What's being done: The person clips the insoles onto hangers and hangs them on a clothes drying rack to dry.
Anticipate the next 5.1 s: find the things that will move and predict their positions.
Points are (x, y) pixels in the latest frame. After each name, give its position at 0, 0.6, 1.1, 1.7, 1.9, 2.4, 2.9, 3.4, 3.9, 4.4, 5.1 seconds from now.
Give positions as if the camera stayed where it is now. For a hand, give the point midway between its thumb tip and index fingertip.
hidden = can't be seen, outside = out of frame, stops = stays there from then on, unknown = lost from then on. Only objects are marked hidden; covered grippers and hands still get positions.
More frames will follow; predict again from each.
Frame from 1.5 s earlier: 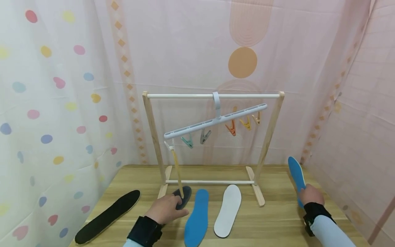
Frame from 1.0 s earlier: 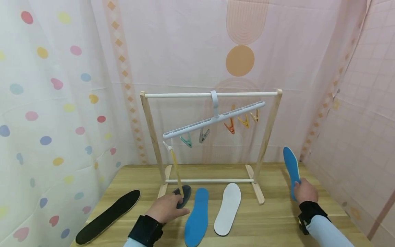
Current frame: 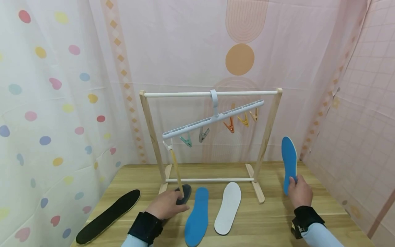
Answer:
blue insole: (290, 165) (291, 160) (291, 160) (280, 166) (275, 166) (263, 168) (254, 171) (236, 176) (224, 177) (221, 177) (218, 176)
left hand: (177, 203) (178, 200) (177, 199) (178, 197) (179, 197) (179, 196) (180, 193) (180, 179) (180, 164) (180, 151) (180, 149)
right hand: (282, 178) (282, 176) (280, 178) (269, 182) (265, 182) (254, 184) (246, 186) (231, 192) (221, 191) (218, 192) (215, 191)

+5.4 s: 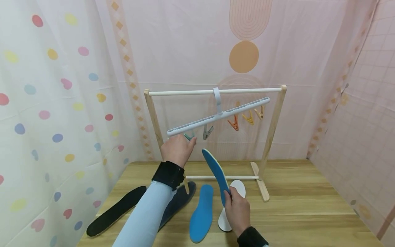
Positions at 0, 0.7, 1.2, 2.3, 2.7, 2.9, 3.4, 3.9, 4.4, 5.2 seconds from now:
blue insole: (219, 174) (217, 174) (217, 172) (213, 166) (212, 166) (210, 164) (206, 163) (204, 162) (196, 162) (199, 161)
left hand: (181, 144) (182, 139) (182, 136) (182, 136) (182, 136) (182, 136) (180, 135) (180, 135) (179, 135) (180, 145)
right hand: (216, 190) (214, 189) (213, 188) (210, 183) (210, 182) (207, 180) (202, 180) (200, 180) (201, 179) (204, 180)

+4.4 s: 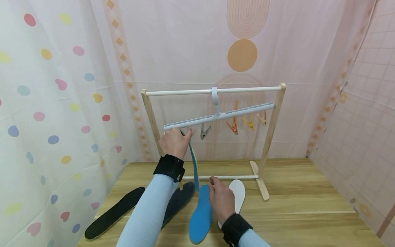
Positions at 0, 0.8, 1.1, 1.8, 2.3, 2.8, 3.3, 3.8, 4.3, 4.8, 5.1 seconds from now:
left hand: (177, 136) (178, 145) (180, 151) (180, 166) (180, 175) (179, 183) (179, 192) (179, 196) stops
right hand: (200, 180) (203, 181) (204, 182) (208, 183) (211, 184) (216, 184) (224, 182) (232, 184) (226, 194) stops

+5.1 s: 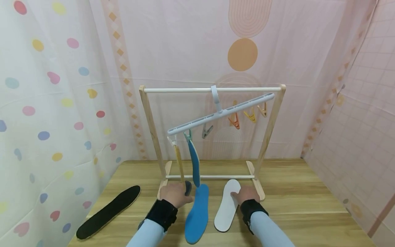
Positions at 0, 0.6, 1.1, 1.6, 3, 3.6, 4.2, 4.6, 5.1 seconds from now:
white insole: (228, 204) (231, 205) (231, 206) (232, 206) (230, 204) (232, 199) (233, 193) (235, 191) (235, 184)
left hand: (179, 198) (180, 198) (180, 198) (180, 199) (182, 194) (181, 190) (182, 186) (180, 184) (184, 177)
right hand: (226, 195) (228, 195) (227, 194) (228, 192) (227, 188) (226, 182) (225, 177) (224, 175) (227, 172)

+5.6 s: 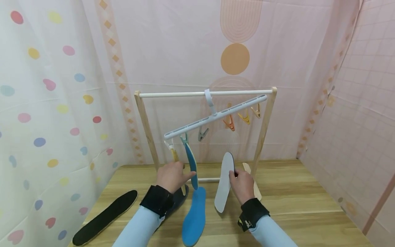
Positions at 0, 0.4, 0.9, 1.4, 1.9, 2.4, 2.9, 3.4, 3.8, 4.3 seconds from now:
white insole: (225, 182) (226, 179) (224, 178) (224, 178) (223, 177) (222, 175) (220, 174) (219, 174) (217, 173) (214, 172)
left hand: (180, 173) (184, 165) (188, 156) (192, 146) (195, 143) (196, 141) (198, 140) (201, 136) stops
right hand: (221, 171) (221, 170) (219, 168) (218, 168) (217, 168) (215, 167) (214, 167) (212, 168) (210, 168) (207, 166)

